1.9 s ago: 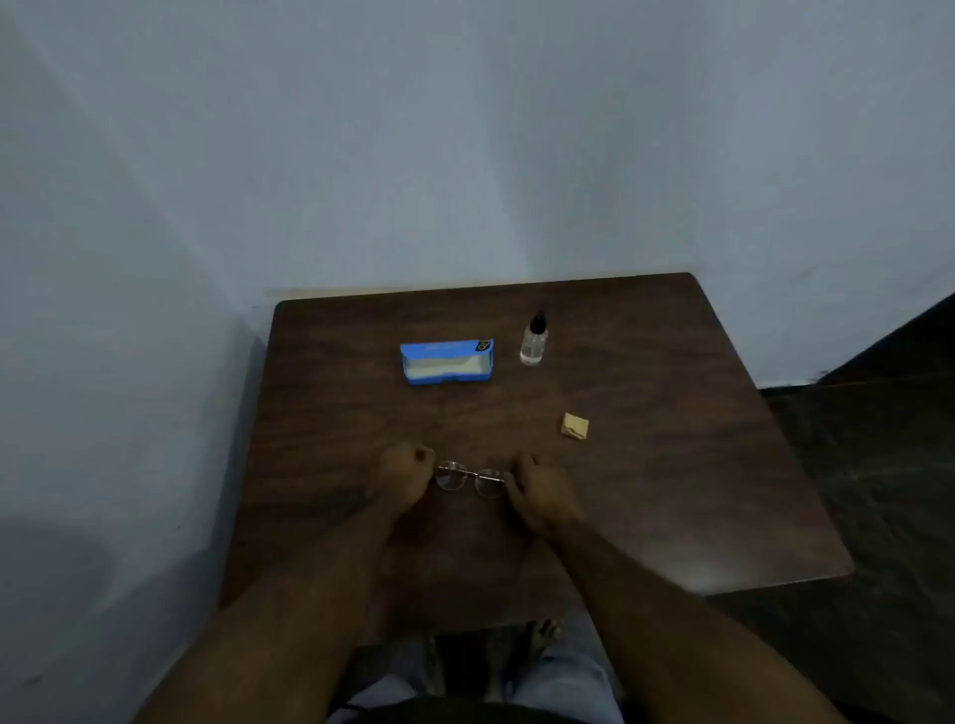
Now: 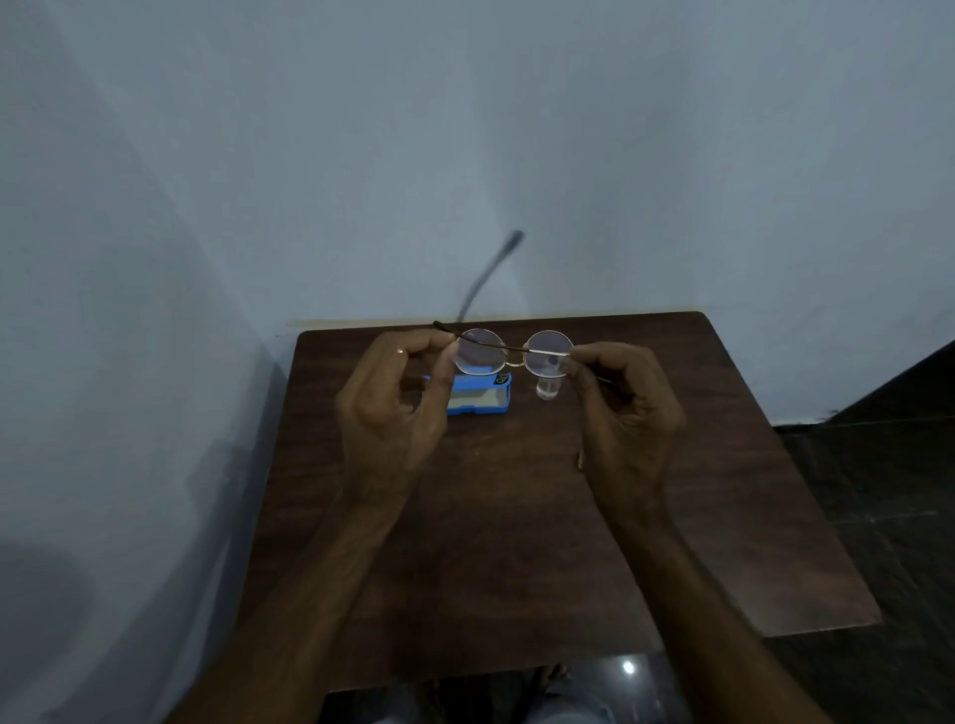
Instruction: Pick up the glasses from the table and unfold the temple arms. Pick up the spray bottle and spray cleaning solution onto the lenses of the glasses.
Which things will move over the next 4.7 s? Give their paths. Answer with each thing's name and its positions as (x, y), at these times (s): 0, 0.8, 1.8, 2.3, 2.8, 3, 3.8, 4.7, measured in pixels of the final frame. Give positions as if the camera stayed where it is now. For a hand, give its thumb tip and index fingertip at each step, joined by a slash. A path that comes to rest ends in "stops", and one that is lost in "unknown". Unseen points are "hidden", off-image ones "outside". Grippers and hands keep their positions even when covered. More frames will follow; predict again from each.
round wire-frame glasses: (513, 352) (505, 354) (511, 372) (510, 359) (521, 346) (517, 347) (486, 361) (450, 397)
small clear spray bottle with black nozzle: (549, 378) (549, 378) (549, 378) (549, 378) (553, 372) (557, 362) (529, 364) (478, 410)
left hand: (447, 348)/(443, 343) (434, 349)/(424, 340) (446, 374)/(452, 356) (458, 360)/(462, 351) (470, 350)/(474, 341) (468, 350)/(470, 343) (433, 368)/(436, 359) (398, 402)/(400, 392)
right hand: (579, 365)/(586, 353) (583, 348)/(584, 341) (569, 359)/(564, 357) (575, 376)/(590, 348) (542, 382)/(549, 363) (544, 361)/(551, 355) (510, 386)/(518, 300) (480, 424)/(469, 354)

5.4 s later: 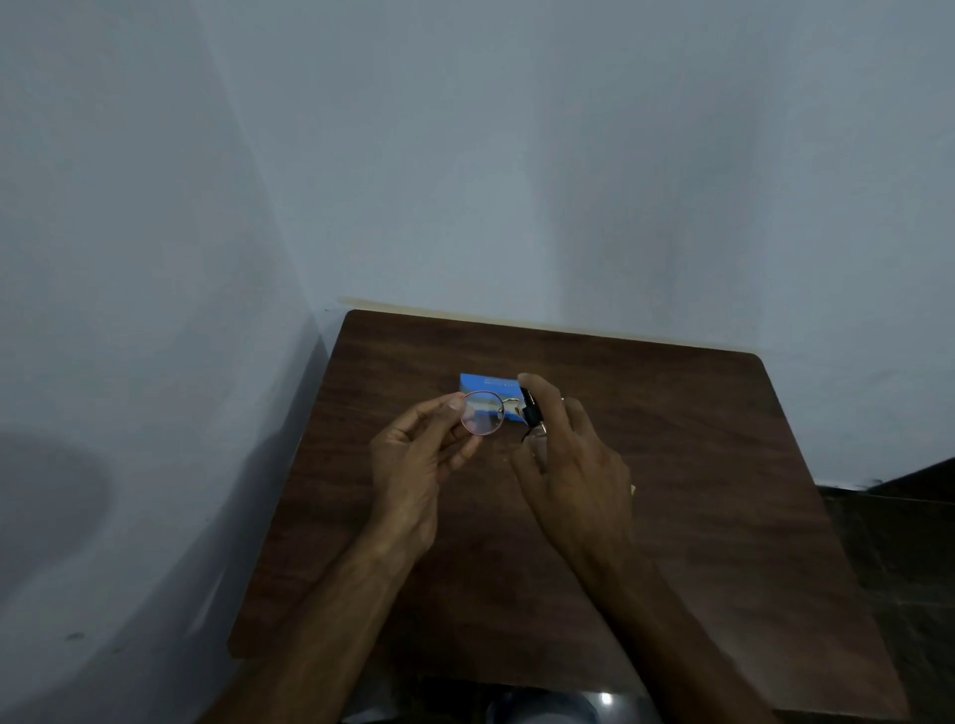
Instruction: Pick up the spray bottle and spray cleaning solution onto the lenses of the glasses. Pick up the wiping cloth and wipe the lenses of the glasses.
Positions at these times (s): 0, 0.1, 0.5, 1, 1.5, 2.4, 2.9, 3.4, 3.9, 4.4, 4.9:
round wire-frame glasses: (509, 412) (510, 410) (500, 403) (514, 416) (533, 427) (543, 457) (545, 459) (539, 456) (514, 430) (540, 412) (574, 389)
small clear spray bottle with black nozzle: (537, 428) (549, 422) (587, 437) (596, 440) (704, 469) (703, 514) (695, 517) stops
small yellow wiping cloth: (633, 490) (633, 490) (633, 490) (633, 490) (633, 490) (633, 490) (633, 490) (612, 484) (591, 465) (532, 410) (531, 412)
left hand: (458, 407)/(460, 396) (458, 405)/(460, 394) (455, 402)/(453, 390) (464, 413)/(465, 401) (485, 422)/(487, 412) (497, 447)/(502, 437) (500, 449)/(505, 439) (492, 446)/(496, 435) (471, 430)/(471, 423) (510, 427)/(515, 418) (521, 398)/(527, 386)
right hand: (528, 445)/(530, 377) (532, 439)/(546, 369) (567, 438)/(578, 389) (572, 435)/(585, 385) (659, 460)/(696, 433) (665, 500)/(697, 488) (636, 560)/(695, 560) (604, 498)/(613, 480) (586, 474)/(585, 463) (532, 427)/(531, 411) (545, 428)/(546, 404)

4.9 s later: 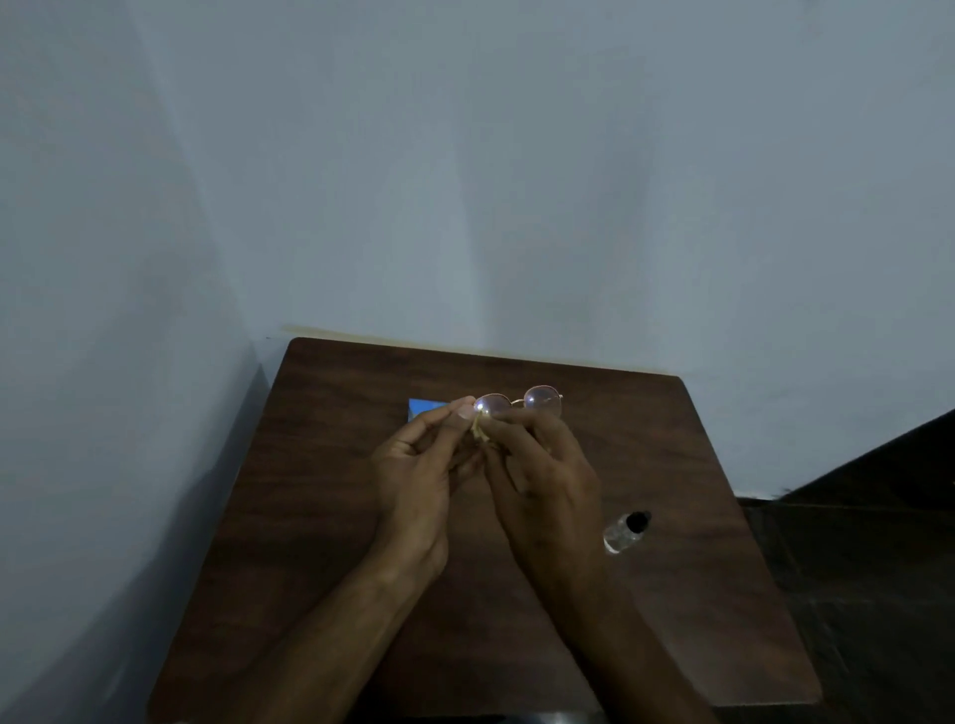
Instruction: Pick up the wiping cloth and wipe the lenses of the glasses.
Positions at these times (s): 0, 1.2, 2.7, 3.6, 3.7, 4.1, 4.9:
round wire-frame glasses: (518, 406) hidden (489, 378) (478, 374) (503, 358) (533, 343) (528, 361)
small yellow wiping cloth: (479, 427) (502, 378) (503, 377) (488, 376) (466, 395) (452, 375) (466, 372)
left hand: (469, 416)/(474, 405) (479, 392)/(486, 379) (469, 397)/(473, 383) (459, 390)/(463, 376) (452, 383)/(454, 370) (447, 383)/(454, 371) (459, 383)/(468, 371)
right hand: (492, 444)/(492, 421) (520, 382)/(516, 368) (522, 376)/(516, 373) (506, 377)/(507, 383) (486, 396)/(489, 403) (473, 389)/(464, 375) (481, 381)/(473, 364)

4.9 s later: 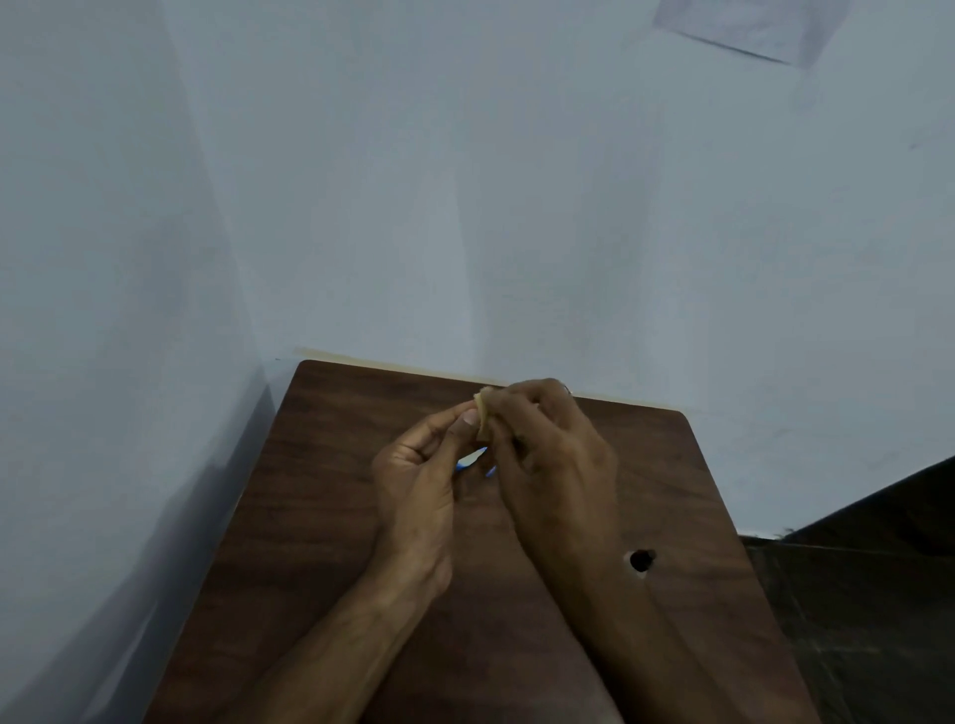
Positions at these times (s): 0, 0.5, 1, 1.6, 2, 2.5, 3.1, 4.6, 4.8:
round wire-frame glasses: (542, 399) (539, 410) (531, 430) (526, 448) (517, 439) (504, 412) (506, 411) (515, 409) (514, 406)
small yellow wiping cloth: (482, 409) (493, 432) (571, 424) (551, 428) (552, 422) (524, 416) (529, 397) (553, 395) (508, 412)
left hand: (474, 419)/(482, 407) (479, 425)/(487, 413) (468, 435)/(474, 426) (462, 451)/(469, 436) (452, 443)/(459, 428) (439, 425)/(447, 408) (465, 420)/(463, 404) (454, 426)/(464, 410) (456, 429)/(464, 412)
right hand: (496, 418)/(489, 401) (502, 448)/(497, 440) (585, 438)/(579, 431) (564, 444)/(560, 440) (561, 434)/(562, 436) (540, 438)/(535, 420) (541, 398)/(539, 387) (558, 403)/(556, 397) (520, 423)/(517, 412)

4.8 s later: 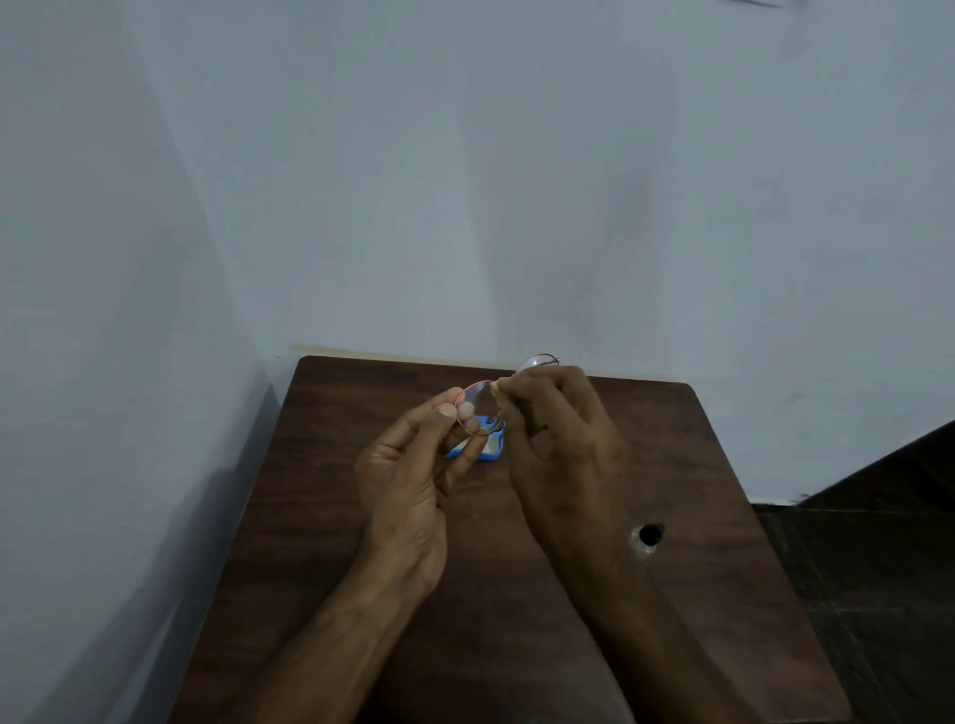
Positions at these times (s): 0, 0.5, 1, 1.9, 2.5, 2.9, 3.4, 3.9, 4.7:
round wire-frame glasses: (504, 387) (498, 379) (495, 379) (538, 380) (513, 406) (511, 408) (507, 421) (507, 415) (522, 401)
small yellow wiping cloth: (498, 393) (484, 399) (481, 392) (479, 407) (491, 432) (499, 421) (538, 404) (546, 386) (559, 385)
left hand: (446, 413)/(455, 396) (443, 413)/(448, 394) (444, 417)/(452, 398) (469, 429)/(474, 410) (457, 441)/(467, 422) (453, 444)/(463, 426) (446, 444)/(456, 428) (443, 442)/(450, 425) (461, 427)/(468, 413)
right hand: (511, 403)/(507, 392) (491, 414)/(487, 406) (489, 398)/(487, 394) (494, 427)/(486, 419) (501, 441)/(497, 436) (512, 432)/(507, 428) (549, 411)/(545, 407) (555, 392)/(555, 396) (578, 395)/(571, 396)

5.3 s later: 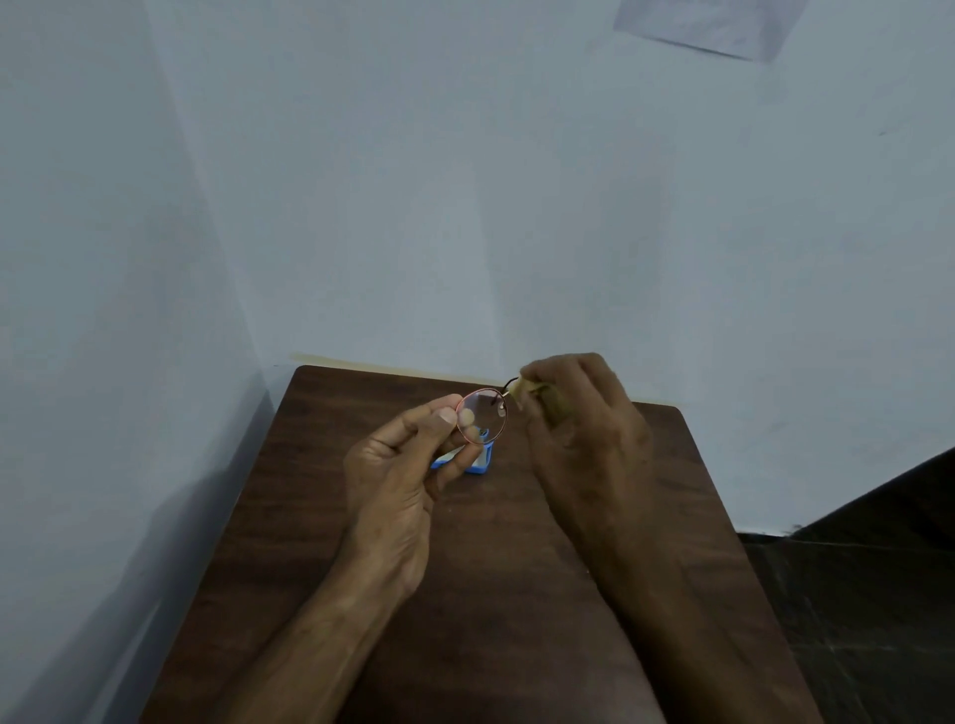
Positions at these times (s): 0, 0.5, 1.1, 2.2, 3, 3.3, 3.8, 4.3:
round wire-frame glasses: (501, 403) (505, 411) (500, 394) (493, 391) (493, 391) (488, 388) (485, 382) (495, 391)
small yellow wiping cloth: (536, 396) (542, 402) (515, 436) (511, 408) (535, 376) (540, 375) (529, 390) (540, 373)
left hand: (451, 417)/(458, 400) (462, 421)/(469, 407) (447, 420)/(453, 404) (450, 422)/(452, 405) (447, 416)/(451, 396) (441, 415)/(443, 393) (435, 408)/(438, 389) (445, 414)/(449, 395)
right hand: (534, 397)/(535, 382) (526, 401)/(551, 361) (492, 437)/(519, 379) (491, 404)/(526, 342) (519, 371)/(557, 314) (522, 368)/(559, 310) (512, 387)/(553, 326) (524, 370)/(565, 313)

